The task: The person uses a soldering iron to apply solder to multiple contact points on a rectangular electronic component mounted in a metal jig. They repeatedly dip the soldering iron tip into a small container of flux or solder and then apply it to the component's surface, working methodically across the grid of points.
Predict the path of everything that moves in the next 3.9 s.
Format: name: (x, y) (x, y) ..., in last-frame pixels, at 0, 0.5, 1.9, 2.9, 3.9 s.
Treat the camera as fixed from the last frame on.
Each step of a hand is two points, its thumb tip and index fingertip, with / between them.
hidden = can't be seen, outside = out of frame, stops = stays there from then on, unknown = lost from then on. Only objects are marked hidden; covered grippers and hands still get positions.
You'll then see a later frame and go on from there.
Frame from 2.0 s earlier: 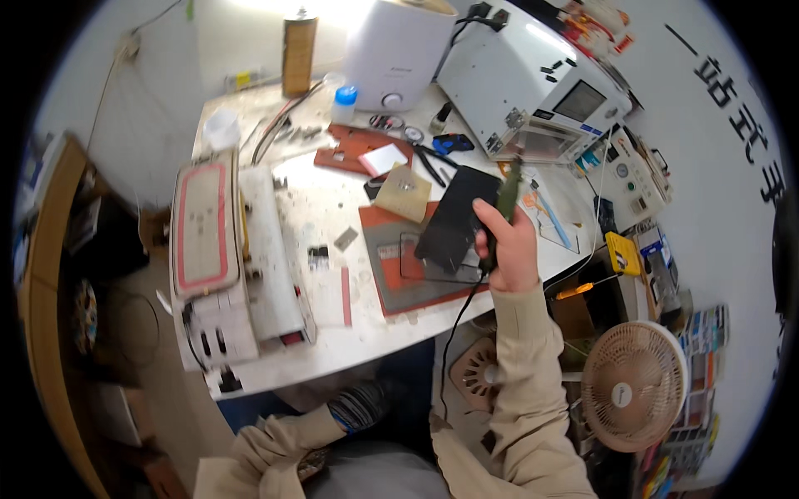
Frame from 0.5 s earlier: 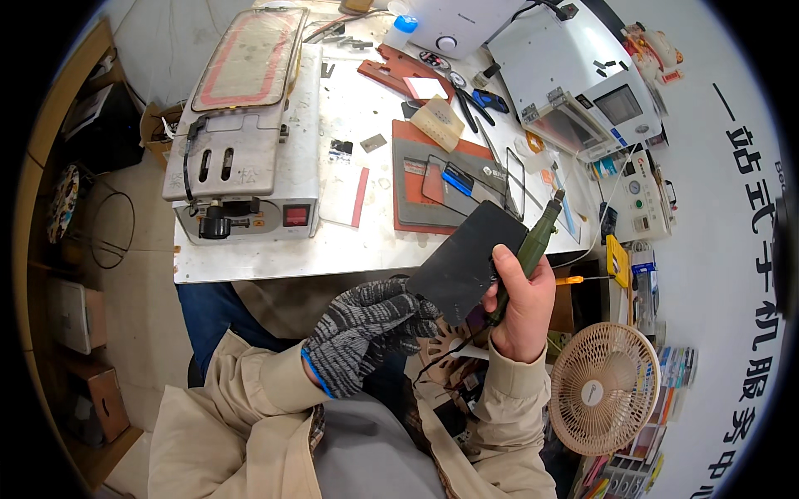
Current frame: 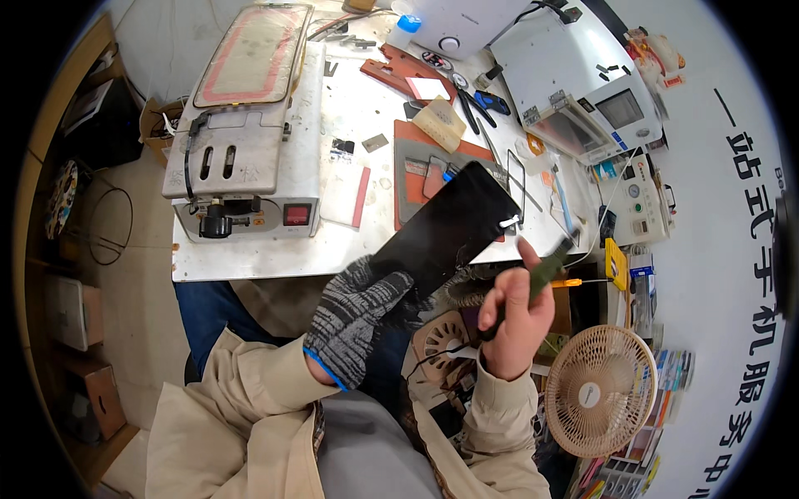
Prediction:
green corded rotary tool: (544, 271) (501, 295) (520, 303) (506, 288) (546, 179)
black rectangular screen film: (444, 232) (448, 316) (454, 332) (445, 316) (508, 175)
grey striped knit glove: (356, 318) (357, 304) (348, 309) (354, 333) (297, 343)
left hand: (409, 284)/(417, 265) (419, 305)/(426, 271) (383, 300)/(403, 283) (407, 320)/(416, 321) (327, 325)/(343, 331)
right hand: (511, 271)/(516, 249) (470, 322)/(481, 307) (472, 342)/(479, 320) (464, 314)/(467, 303) (518, 178)/(520, 181)

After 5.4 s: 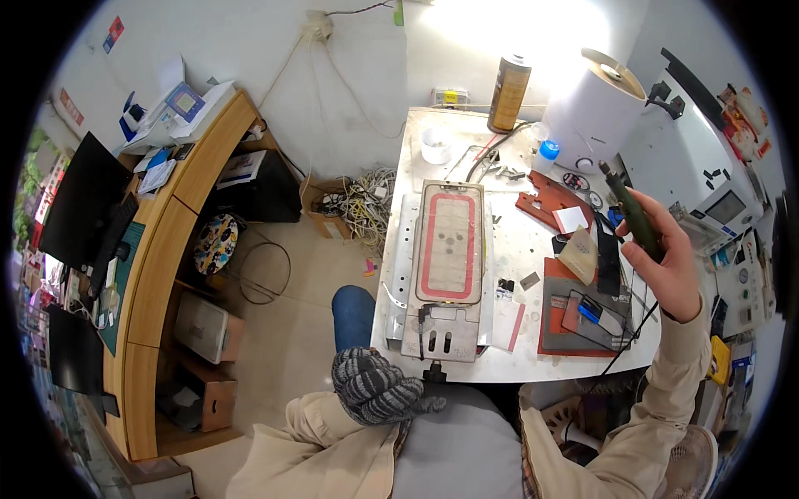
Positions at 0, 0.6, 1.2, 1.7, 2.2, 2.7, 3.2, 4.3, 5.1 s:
green corded rotary tool: (637, 220) (638, 224) (639, 228) (647, 222) (634, 223) (628, 214) (617, 242) (598, 266) (594, 282)
swivelling metal jig plate with red seal and phone glass: (449, 253) (449, 253) (449, 253) (449, 253) (450, 256) (448, 258) (444, 253) (418, 281) (420, 281)
grey striped knit glove: (378, 387) (336, 344) (358, 381) (344, 345) (387, 391) (360, 374) (315, 334) (293, 306) (281, 298)
left hand: (369, 341)/(351, 317) (367, 330)/(359, 327) (401, 362)/(379, 349) (386, 328)/(352, 301) (402, 359)/(375, 351) (389, 352)/(373, 354) (343, 312)/(326, 302) (297, 279)/(294, 274) (292, 277)/(284, 261)
right hand: (628, 249)/(627, 194) (629, 247)/(630, 199) (631, 251)/(631, 205) (639, 251)/(642, 202) (627, 249)/(626, 202) (623, 243)/(622, 195) (607, 273)/(606, 222) (616, 287)/(602, 244) (624, 291)/(601, 259)

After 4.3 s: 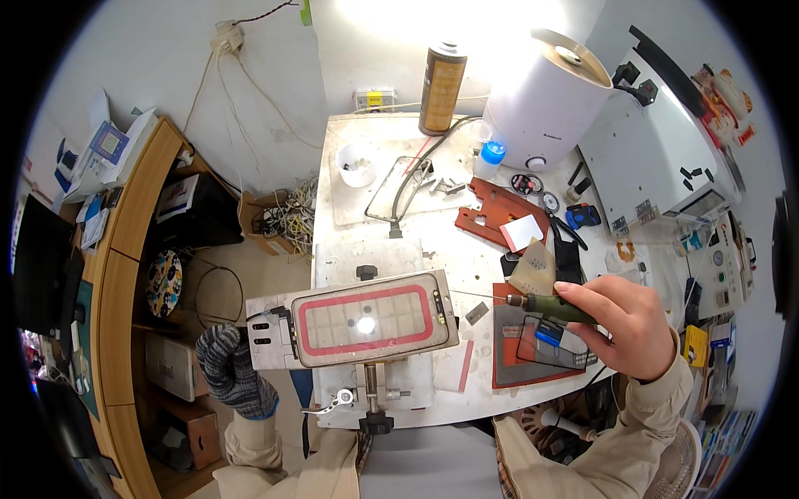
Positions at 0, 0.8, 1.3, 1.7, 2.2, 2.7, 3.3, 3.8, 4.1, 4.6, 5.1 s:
green corded rotary tool: (556, 307) (550, 328) (554, 317) (535, 282) (518, 269) (511, 267) (510, 266) (508, 275) (507, 277) (505, 295) (517, 285)
grey striped knit glove: (235, 371) (220, 368) (234, 403) (300, 462) (299, 330) (303, 321) stops
left hand: (232, 342)/(229, 337) (225, 344)/(214, 330) (243, 393)/(243, 374) (275, 430)/(280, 379) (352, 420)/(374, 315) (361, 404)/(383, 315) (362, 413)/(383, 316) stops
right hand: (578, 324)/(560, 286) (587, 331)/(558, 307) (585, 326)/(563, 293) (564, 301)/(545, 268) (541, 279)/(519, 246) (536, 274)/(513, 245) (534, 275)/(511, 246) (533, 279)/(507, 253) (534, 283)/(507, 257) (538, 302)/(508, 274) (537, 298)/(515, 264)

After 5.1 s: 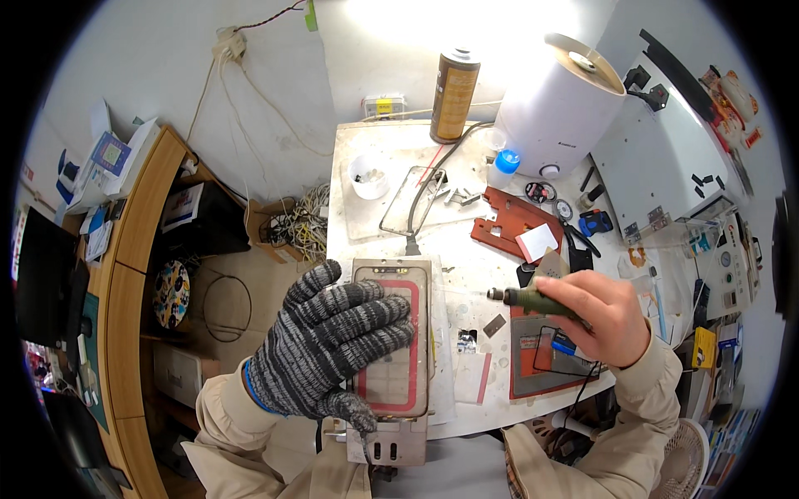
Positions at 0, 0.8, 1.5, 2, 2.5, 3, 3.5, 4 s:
green corded rotary tool: (537, 301) (521, 291) (520, 299) (520, 307) (531, 285) (524, 290) (525, 291) (521, 298)
right hand: (556, 312)/(536, 281) (536, 305)/(521, 272) (536, 311)/(520, 280) (537, 317)/(520, 287) (552, 298)/(534, 266) (548, 299)/(526, 270) (557, 300)/(529, 274) (558, 306)/(525, 282)

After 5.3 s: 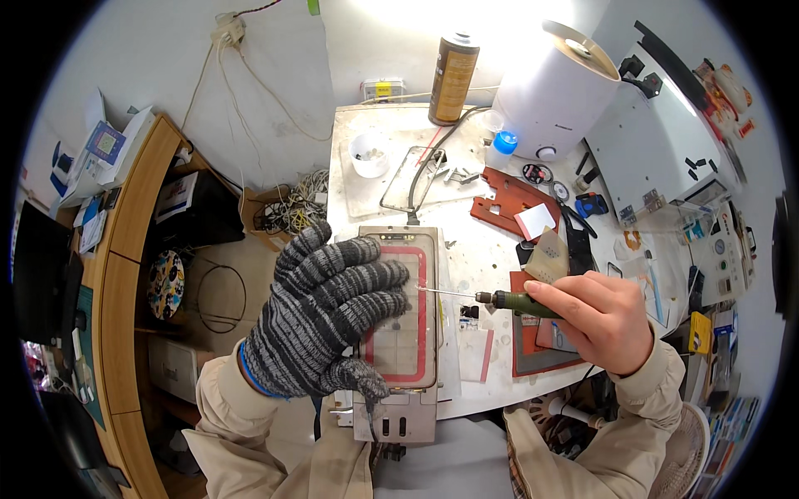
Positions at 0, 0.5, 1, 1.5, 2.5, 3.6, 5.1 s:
green corded rotary tool: (526, 303) (526, 298) (521, 305) (523, 302) (576, 279) (704, 240) (576, 280)
grey striped knit glove: (318, 318) (314, 312) (314, 310) (312, 310) (294, 280) (668, 276) (549, 201)
left hand: (394, 401)/(393, 301) (397, 389)/(389, 297) (401, 386)/(390, 296) (404, 383)/(388, 299) (353, 275)/(393, 217) (479, 253)/(476, 174) (338, 149)/(327, 149)
right hand: (560, 315)/(533, 286) (565, 314)/(533, 279) (560, 317)/(528, 286) (554, 319)/(530, 284) (551, 315)/(560, 258) (687, 245)/(685, 240) (568, 313)/(561, 274)

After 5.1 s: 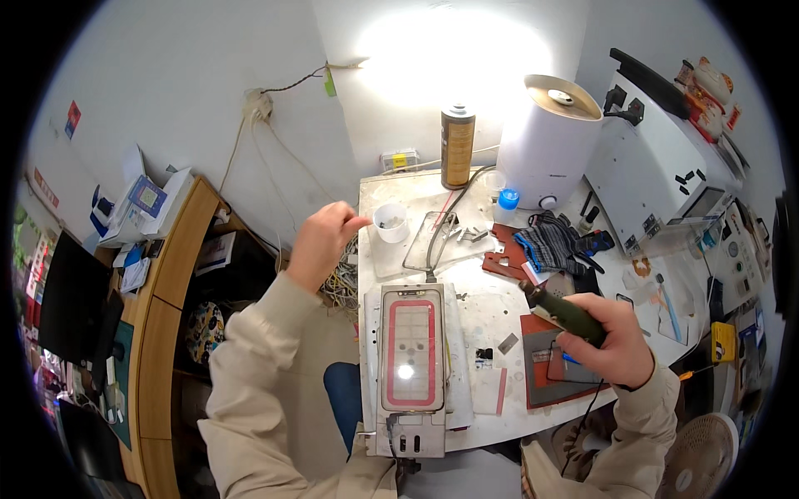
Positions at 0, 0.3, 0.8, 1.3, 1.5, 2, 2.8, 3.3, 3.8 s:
green corded rotary tool: (568, 314) (546, 332) (535, 335) (537, 336) (533, 338) (533, 343) (535, 366) (535, 377) (534, 393)
left hand: (363, 218)/(354, 218) (385, 210)/(391, 204) (383, 238)/(392, 225) (382, 432)/(413, 378) (383, 432)/(412, 378) (380, 435)/(413, 379) (392, 432)/(414, 375) (408, 419)/(407, 371) (416, 414)/(406, 369)
right hand: (563, 344)/(555, 310) (551, 359)/(543, 314) (559, 349)/(535, 314) (564, 348)/(536, 316) (562, 347)/(534, 317) (561, 353)/(535, 325) (568, 369)/(534, 346) (566, 382)/(534, 359) (565, 393)/(535, 376)

